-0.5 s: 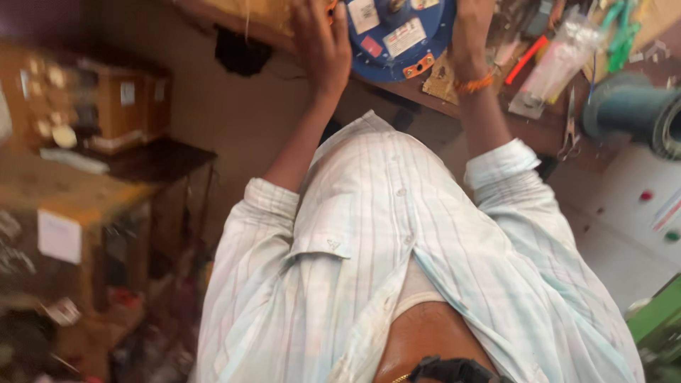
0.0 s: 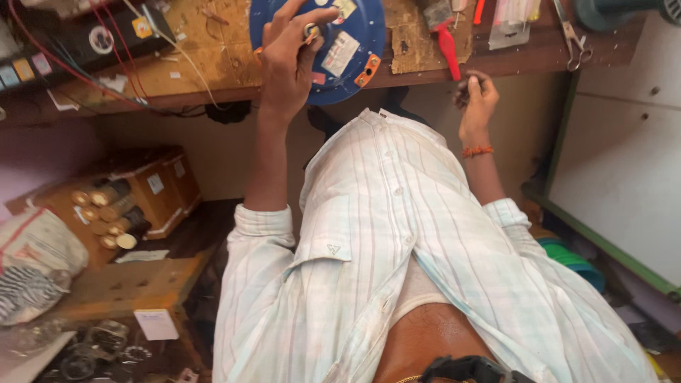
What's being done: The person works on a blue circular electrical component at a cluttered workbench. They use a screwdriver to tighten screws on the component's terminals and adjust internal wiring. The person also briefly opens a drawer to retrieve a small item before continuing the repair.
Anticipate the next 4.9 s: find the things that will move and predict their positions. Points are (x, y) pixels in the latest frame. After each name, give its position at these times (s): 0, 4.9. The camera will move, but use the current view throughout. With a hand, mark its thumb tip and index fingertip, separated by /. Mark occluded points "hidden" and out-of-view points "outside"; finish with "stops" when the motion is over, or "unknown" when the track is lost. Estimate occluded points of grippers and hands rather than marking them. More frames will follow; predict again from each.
right hand: (473, 76)/(469, 73) (408, 74)/(409, 58)

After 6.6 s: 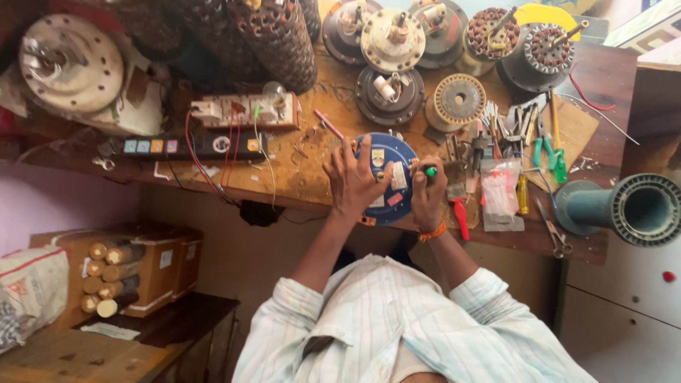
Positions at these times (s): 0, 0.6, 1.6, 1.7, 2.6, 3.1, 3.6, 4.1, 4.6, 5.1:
blue round fan motor: (378, 179) (373, 179) (380, 187) (383, 186) (378, 176) (360, 177) (366, 184) (370, 188) (380, 191) (380, 191)
green-handled screwdriver: (429, 171) (423, 186) (431, 165) (429, 155) (427, 177) (399, 191) (491, 209) (482, 202) hidden hidden
left hand: (389, 165)/(365, 135) (386, 166)/(365, 135) (389, 177)/(375, 149) (393, 173)/(373, 147) (390, 167)/(376, 135) (374, 177)/(370, 144) (364, 192)/(368, 173) (371, 186)/(352, 179) (297, 248)/(313, 232) (300, 252)/(321, 239)
right hand: (416, 170)/(416, 171) (415, 180)/(413, 181) (418, 144)/(422, 153) (413, 144)/(417, 150) (415, 171)/(418, 171) (387, 193)/(388, 190) (488, 201)/(490, 197) (472, 195)/(477, 197) (421, 166)/(425, 165) (443, 159)/(444, 157)

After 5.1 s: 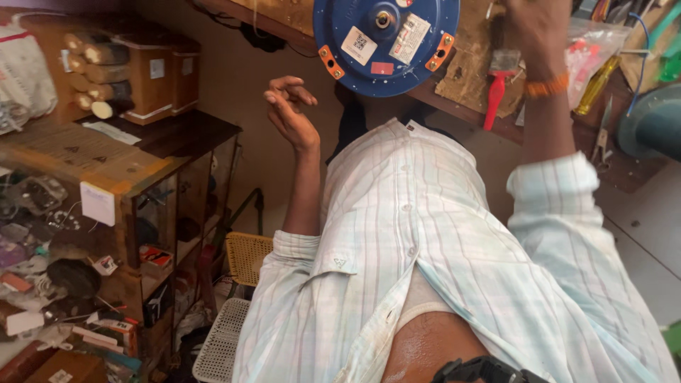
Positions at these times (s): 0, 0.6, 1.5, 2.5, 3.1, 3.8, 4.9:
green-handled screwdriver: hidden (475, 53) (529, 48) (465, 60) (456, 57) (467, 52) (573, 80)
left hand: (267, 96)/(299, 83) (258, 62)/(298, 54) (289, 80)/(325, 66) (283, 87)/(322, 72) (274, 86)/(316, 71) (259, 83)/(307, 67) (242, 86)/(289, 67)
right hand: outside (450, 51)/(456, 44) (524, 50)/(608, 16) (466, 71)/(472, 53) (456, 58)/(462, 40) (448, 59)/(467, 45) (564, 75)/(607, 63)

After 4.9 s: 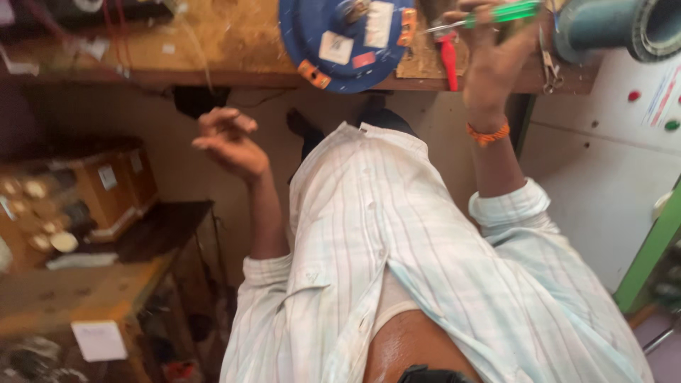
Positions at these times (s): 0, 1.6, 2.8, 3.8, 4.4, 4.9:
blue round fan motor: (346, 29) (337, 18) (337, 21) (343, 15) (344, 12) (351, 12)
green-handled screwdriver: (487, 17) hidden outside outside outside outside
left hand: (194, 148)/(231, 114) (344, 35)/(341, 6) outside outside outside outside

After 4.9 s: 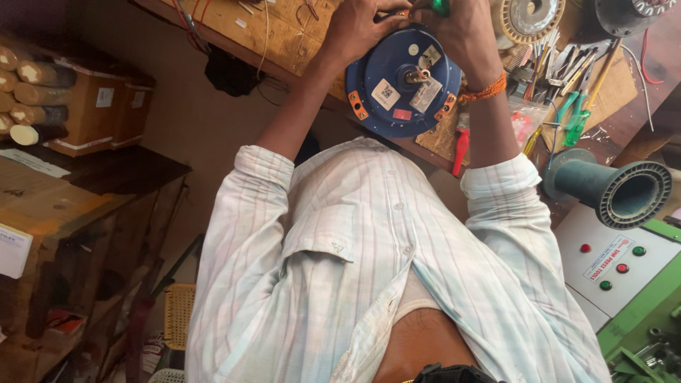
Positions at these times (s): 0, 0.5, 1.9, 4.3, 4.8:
green-handled screwdriver: (438, 6) (438, 3) (462, 6) hidden hidden
left hand: (408, 23)/(405, 3) (408, 22)/(406, 2) (402, 27)/(412, 9) (398, 20)/(392, 22) (398, 22)/(383, 16)
right hand: (419, 15)/(423, 7) (417, 13)/outside (445, 6)/outside unknown

